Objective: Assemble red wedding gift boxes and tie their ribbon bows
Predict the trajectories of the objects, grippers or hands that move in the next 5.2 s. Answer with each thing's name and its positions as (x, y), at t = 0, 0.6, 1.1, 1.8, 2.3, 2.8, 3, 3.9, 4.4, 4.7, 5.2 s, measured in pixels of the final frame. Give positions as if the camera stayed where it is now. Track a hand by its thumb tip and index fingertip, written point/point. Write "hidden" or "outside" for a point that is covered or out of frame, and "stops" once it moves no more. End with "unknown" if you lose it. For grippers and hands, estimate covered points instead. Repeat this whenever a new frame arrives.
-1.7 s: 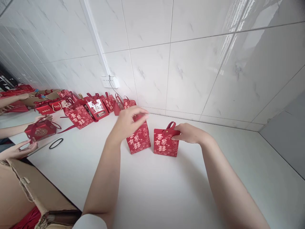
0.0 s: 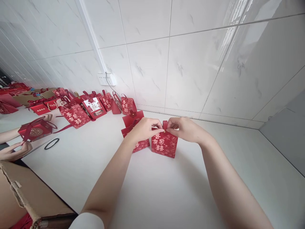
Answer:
left hand: (163, 130)/(162, 132) (164, 129)/(163, 131) (165, 129)/(165, 127) (165, 131)/(164, 132) (165, 132)/(163, 133) (163, 129)/(161, 135) (164, 127)/(152, 132) (163, 131)/(163, 135) (164, 130)/(162, 135) (167, 133)/(162, 134) (164, 129)/(164, 126)
right hand: (170, 130)/(170, 132) (173, 130)/(172, 133) (172, 127)/(172, 130) (172, 128)/(171, 128) (171, 129)/(170, 130) (170, 128)/(170, 130) (170, 127)/(168, 130) (169, 129)/(170, 131) (170, 130)/(169, 129) (171, 133)/(169, 129) (168, 133)/(175, 138)

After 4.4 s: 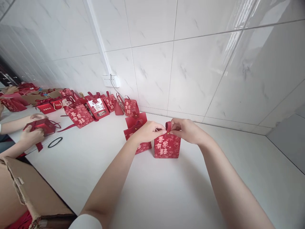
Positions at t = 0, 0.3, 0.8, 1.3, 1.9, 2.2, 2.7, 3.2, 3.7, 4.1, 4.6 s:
red gift box with ribbon loop: (167, 144) (168, 144) (170, 147) (176, 148) (172, 151) (171, 148) (170, 148) stops
left hand: (167, 132)/(165, 137) (169, 135)/(164, 136) (167, 132)/(167, 128) (178, 141)/(177, 128) (165, 134)/(170, 129) (169, 134)/(170, 134) (172, 135)/(168, 137) (168, 136)/(167, 138) (165, 137)/(165, 138) (171, 138)/(168, 138) (170, 138)/(161, 140)
right hand: (172, 132)/(172, 131) (174, 136)/(171, 131) (171, 136)/(178, 141) (183, 131)/(182, 135) (183, 141)/(181, 138) (179, 137)/(177, 138) (178, 135)/(177, 139) (177, 137)/(174, 140) (175, 137)/(172, 138) (178, 134)/(168, 126) (173, 131)/(172, 132)

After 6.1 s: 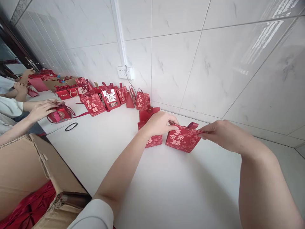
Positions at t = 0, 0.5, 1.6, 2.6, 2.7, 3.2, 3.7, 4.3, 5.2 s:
red gift box with ribbon loop: (183, 139) (191, 143) (190, 132) (201, 131) (201, 131) (190, 137) (183, 131) (181, 131) (183, 127)
left hand: (177, 128)/(179, 128) (173, 124)/(184, 122) (184, 121)/(185, 118) (191, 138)/(188, 124) (191, 145)/(192, 125) (179, 141)/(183, 131) (177, 139)/(176, 127) (176, 137)/(176, 128) (176, 130)/(176, 128)
right hand: (202, 135)/(198, 140) (211, 133)/(209, 132) (223, 129)/(216, 129) (216, 117)/(209, 120) (217, 118)/(210, 119) (209, 138)/(208, 133) (193, 138)/(192, 137) (189, 136)/(189, 131) (188, 135)/(191, 124)

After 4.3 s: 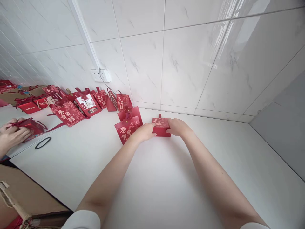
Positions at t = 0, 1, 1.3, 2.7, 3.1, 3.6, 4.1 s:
red gift box with ribbon loop: (161, 127) (163, 123) (168, 125) (164, 120) stops
left hand: (157, 134)/(157, 125) (157, 128)/(158, 125) (158, 127)/(161, 128) (160, 133)/(158, 135) (160, 134)/(160, 135) (159, 134)/(158, 135) (163, 138)/(161, 140)
right hand: (169, 130)/(168, 126) (168, 129)/(169, 119) (179, 123)/(175, 123) (170, 130)/(170, 134) (170, 131)/(170, 133) (170, 133)/(171, 136) (168, 135)/(170, 137)

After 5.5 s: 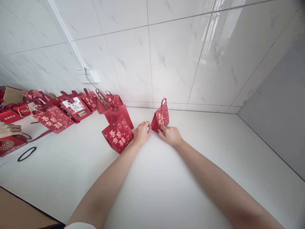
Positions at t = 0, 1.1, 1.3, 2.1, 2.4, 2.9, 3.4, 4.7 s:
red gift box with ribbon loop: (161, 118) (162, 113) (164, 112) (157, 117) (158, 122) (160, 124) (159, 123) (158, 134)
left hand: (151, 128)/(151, 127) (153, 131)/(155, 127) (152, 127)/(149, 119) (154, 127)/(149, 117) (154, 130)/(152, 121) (154, 131)/(155, 125) (152, 129)/(153, 122) (155, 126)/(156, 123)
right hand: (160, 130)/(162, 132) (168, 122)/(168, 123) (173, 120)/(172, 121) (168, 120)/(167, 121) (167, 127)/(166, 120) (169, 131)/(165, 122) (168, 129)/(165, 123) (171, 125)/(165, 120)

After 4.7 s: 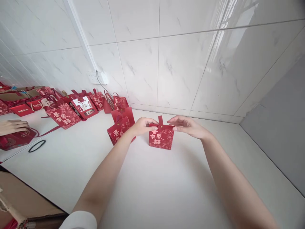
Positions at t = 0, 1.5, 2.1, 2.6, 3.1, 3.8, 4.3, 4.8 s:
red gift box with ribbon loop: (161, 137) (159, 147) (159, 147) (158, 149) (157, 150) (167, 145) (167, 152) (166, 152)
left hand: (159, 129)/(161, 126) (157, 136)/(159, 139) (161, 139)/(151, 141) (161, 142)/(153, 143) (155, 141)/(157, 142) (161, 151)/(161, 147) (156, 163)/(154, 160) (155, 166)/(152, 163)
right hand: (174, 129)/(169, 124) (170, 135)/(166, 138) (169, 135)/(166, 137) (166, 139)/(166, 143) (171, 142)/(168, 142) (182, 150)/(179, 150) (180, 164)/(180, 163) (178, 163)/(179, 164)

